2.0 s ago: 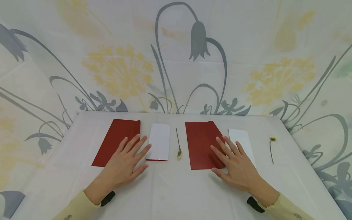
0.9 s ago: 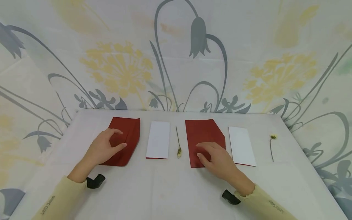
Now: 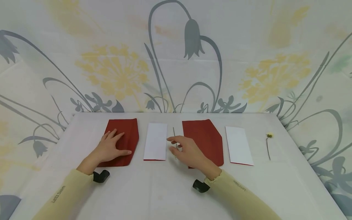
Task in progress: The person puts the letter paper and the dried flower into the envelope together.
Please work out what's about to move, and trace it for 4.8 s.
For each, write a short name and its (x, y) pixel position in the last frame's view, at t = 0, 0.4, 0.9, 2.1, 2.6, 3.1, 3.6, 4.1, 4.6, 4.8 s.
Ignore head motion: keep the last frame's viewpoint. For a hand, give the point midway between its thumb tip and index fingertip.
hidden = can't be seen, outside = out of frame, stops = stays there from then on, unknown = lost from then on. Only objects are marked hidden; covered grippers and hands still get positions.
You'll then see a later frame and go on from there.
right hand: (170, 144) (160, 141) (141, 135) (128, 140) (130, 138) (129, 139) (125, 142) stops

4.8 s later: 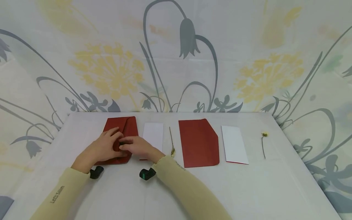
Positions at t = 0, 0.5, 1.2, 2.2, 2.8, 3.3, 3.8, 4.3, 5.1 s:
folded white letter paper: (152, 140) (152, 140) (152, 140) (152, 140) (153, 141) (154, 141) (154, 138) (152, 138) (154, 131)
right hand: (122, 144) (129, 135) (154, 126) (163, 131) (160, 131) (160, 133) (160, 130) (159, 125) (160, 130)

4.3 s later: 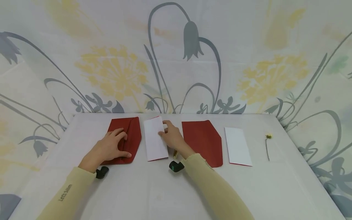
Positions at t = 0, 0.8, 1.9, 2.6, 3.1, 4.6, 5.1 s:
folded white letter paper: (156, 139) (157, 132) (141, 131) (138, 134) (136, 134) (130, 138) (130, 138)
right hand: (162, 126) (163, 131) (148, 132) (145, 135) (143, 135) (133, 140) (136, 136)

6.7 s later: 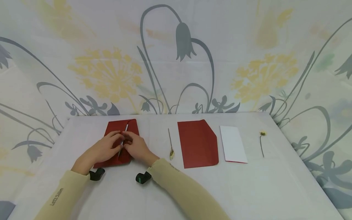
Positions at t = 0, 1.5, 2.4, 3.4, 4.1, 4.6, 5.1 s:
left hand: (125, 142) (128, 149) stops
right hand: (126, 138) (135, 132) (165, 136) (169, 145) (170, 146) (166, 151) (167, 155)

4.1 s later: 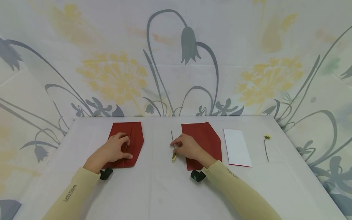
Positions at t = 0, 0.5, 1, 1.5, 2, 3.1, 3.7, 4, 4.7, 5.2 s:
dried flower with stem: (174, 147) (171, 147) (171, 146) (172, 142) (173, 138) (168, 136) (156, 136) (148, 137) (138, 138) (137, 137)
right hand: (174, 148) (170, 153) (170, 157) (171, 151) (174, 144) (169, 141) (156, 140) (147, 142) (137, 144) (136, 141)

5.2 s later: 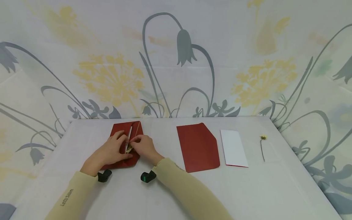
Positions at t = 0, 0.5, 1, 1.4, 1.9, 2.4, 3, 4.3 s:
dried flower with stem: (134, 138) (132, 137) (128, 139) (126, 142) hidden hidden hidden hidden
right hand: (133, 143) (131, 142) (130, 141) (127, 144) (127, 143) (128, 143) (134, 141) (152, 140)

